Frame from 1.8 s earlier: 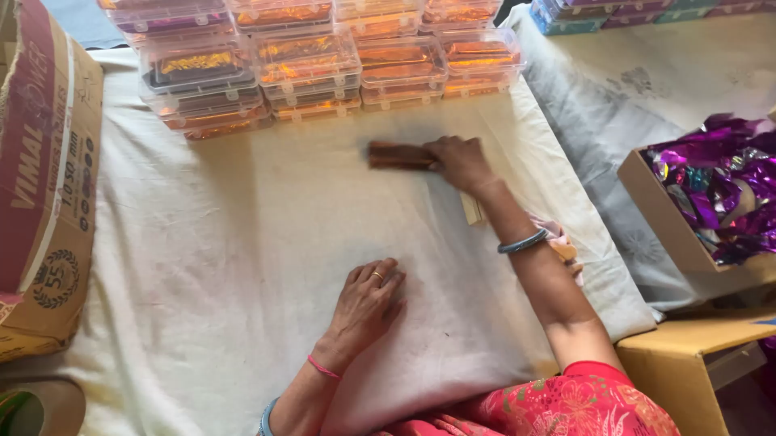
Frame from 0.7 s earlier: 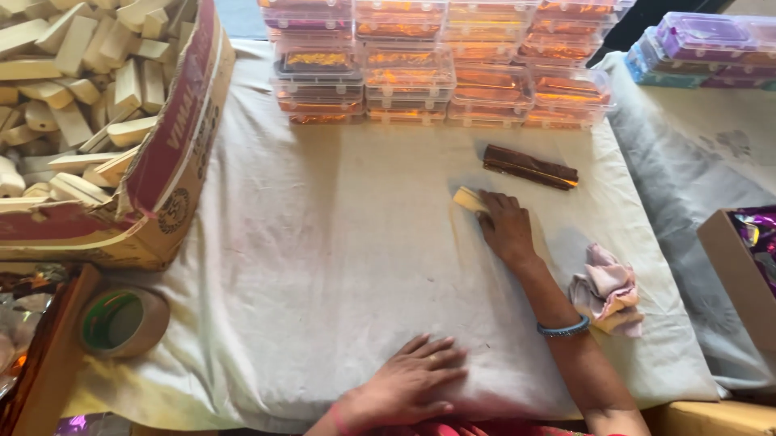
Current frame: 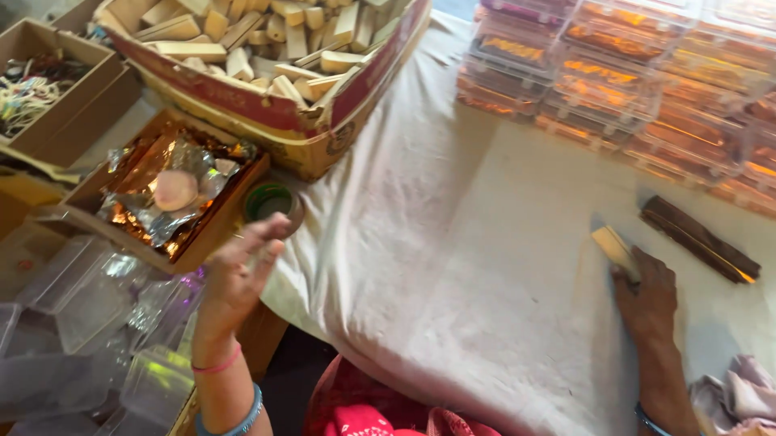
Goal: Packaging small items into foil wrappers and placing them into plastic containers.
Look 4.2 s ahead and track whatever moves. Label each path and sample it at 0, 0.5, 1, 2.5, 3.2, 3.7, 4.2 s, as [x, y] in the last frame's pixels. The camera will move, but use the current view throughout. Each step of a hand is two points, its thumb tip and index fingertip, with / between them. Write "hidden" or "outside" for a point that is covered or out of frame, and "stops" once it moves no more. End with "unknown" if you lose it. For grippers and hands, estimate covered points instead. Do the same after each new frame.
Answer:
orange and silver foil sheet: [170, 194] [170, 194] [174, 190] [186, 180] [173, 183] [172, 191] [172, 197]
left hand: [280, 241]/[278, 219] [155, 204]/[142, 187] [132, 185]/[105, 175] [189, 179]/[169, 155] [149, 179]/[134, 162] unknown
right hand: [616, 270]/[634, 249] [612, 273]/[631, 251] [612, 267]/[628, 251] [612, 270]/[630, 253] [625, 271]/[643, 259] [657, 268]/[673, 256] [652, 276]/[674, 260]

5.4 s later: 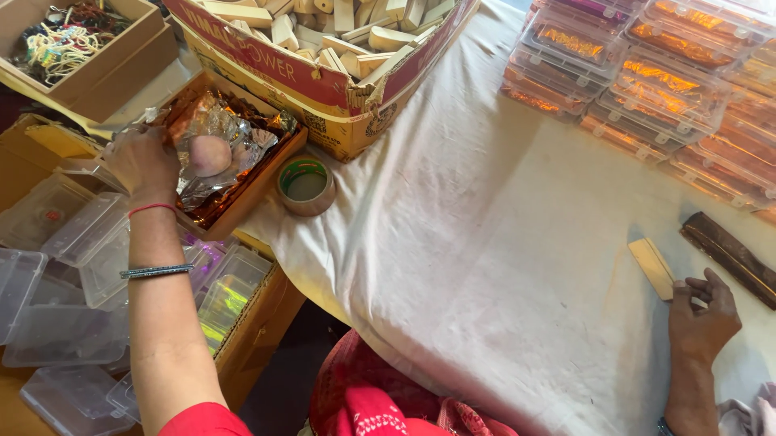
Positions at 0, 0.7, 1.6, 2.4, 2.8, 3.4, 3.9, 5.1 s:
pale wooden block: [654, 269] [654, 269] [654, 269] [654, 269] [654, 269] [654, 269] [654, 269] [686, 274]
orange and silver foil sheet: [213, 148] [178, 108] [549, 207] [601, 263] [566, 256] [572, 267] [578, 263] [581, 279]
left hand: [163, 142]/[162, 133] [106, 97]/[114, 105] [551, 254]/[580, 244] [576, 191]/[581, 194] [542, 197]/[538, 204] [561, 199]/[564, 174] [575, 285]/[579, 257] [577, 342]/[605, 288]
right hand: [683, 286]/[702, 277] [679, 282]/[698, 274] [681, 285]/[703, 268] [722, 288]/[663, 255] [602, 294]/[625, 253] [600, 303]/[602, 277] [601, 303]/[606, 283] [679, 294]/[703, 293]

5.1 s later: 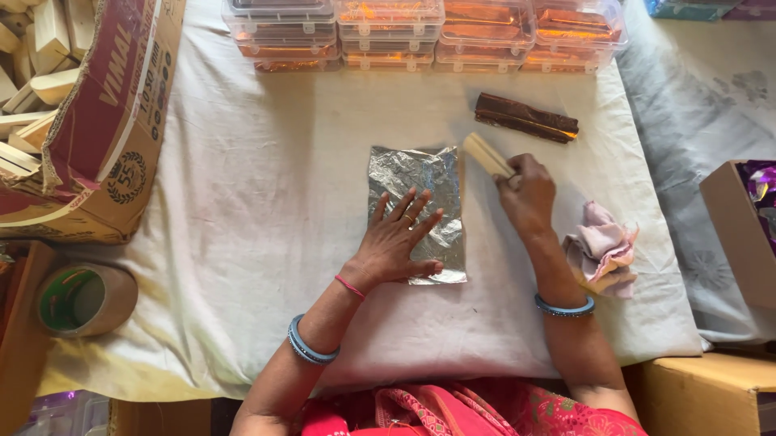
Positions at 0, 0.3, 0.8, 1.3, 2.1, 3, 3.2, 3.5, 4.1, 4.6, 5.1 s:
pale wooden block: [490, 159] [440, 170] [418, 178] [417, 177] [417, 180] [417, 180] [417, 180] [417, 180] hidden hidden hidden
left hand: [442, 269]/[439, 209] [441, 270]/[441, 210] [440, 268]/[442, 211] [440, 267]/[443, 214] [440, 266]/[443, 213] [440, 267]/[442, 217] [440, 266]/[441, 217] [437, 270]/[441, 219] [431, 262]/[437, 218] [424, 217]/[422, 195] [399, 224]/[407, 212]
right hand: [493, 178]/[507, 167] [461, 183]/[473, 168] [437, 190]/[441, 166] [442, 184]/[440, 165] [430, 160]/[429, 153] [425, 160]/[427, 132] [423, 163]/[426, 152] [428, 175]/[431, 172] [435, 203]/[429, 192] [432, 210]/[426, 193] [470, 175]/[469, 167]

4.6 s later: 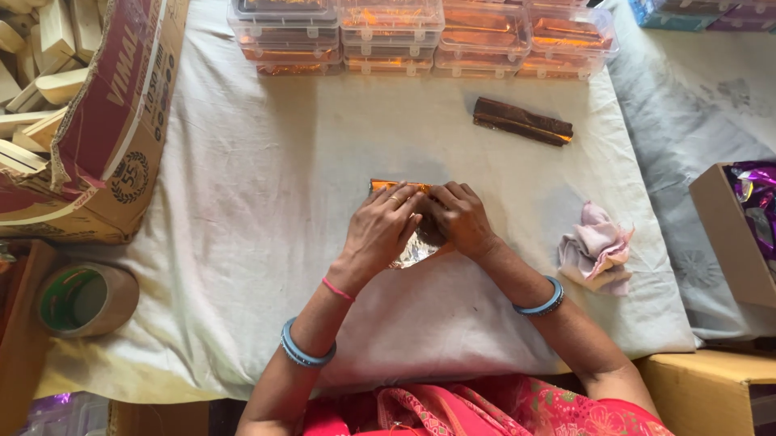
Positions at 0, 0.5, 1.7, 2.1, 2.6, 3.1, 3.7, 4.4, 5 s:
left hand: [420, 222]/[418, 200] [395, 229]/[403, 216] [437, 249]/[423, 208] [431, 241]/[420, 205] [431, 244]/[425, 207] [429, 245]/[424, 209] [436, 263]/[434, 229] [456, 290]/[456, 240] [459, 300]/[464, 248]
right hand: [428, 214]/[422, 197] [465, 180]/[464, 173] [445, 193]/[448, 179] [446, 197]/[449, 185] [444, 198]/[448, 186] [445, 201]/[443, 180] [439, 200]/[443, 187] [437, 196]/[439, 189] [439, 193]/[440, 164]

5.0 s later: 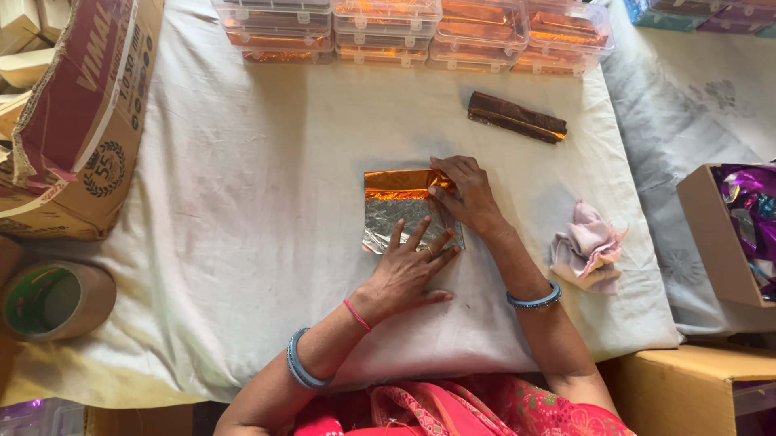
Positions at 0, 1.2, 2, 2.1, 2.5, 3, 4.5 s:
right hand: [433, 190]/[435, 161] [436, 194]/[437, 162] [438, 194]/[437, 179] [436, 196]/[436, 181] [434, 197]/[437, 180] [433, 207]/[430, 182] [435, 201]/[435, 182]

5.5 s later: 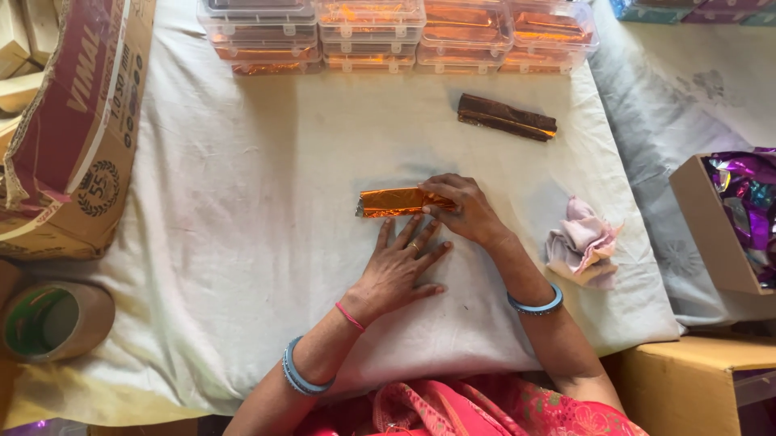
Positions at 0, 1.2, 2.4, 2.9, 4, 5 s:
orange and silver foil sheet: [405, 202] [423, 185] [502, 137] stops
left hand: [444, 291]/[449, 244] [444, 290]/[450, 243] [443, 291]/[450, 245] [443, 288]/[449, 243] [440, 288]/[447, 242] [248, 189]/[270, 160]
right hand: [426, 207]/[422, 185] [442, 197]/[444, 173] [518, 154]/[528, 130] [511, 156]/[528, 129] [601, 135]/[597, 133] [608, 141]/[604, 128]

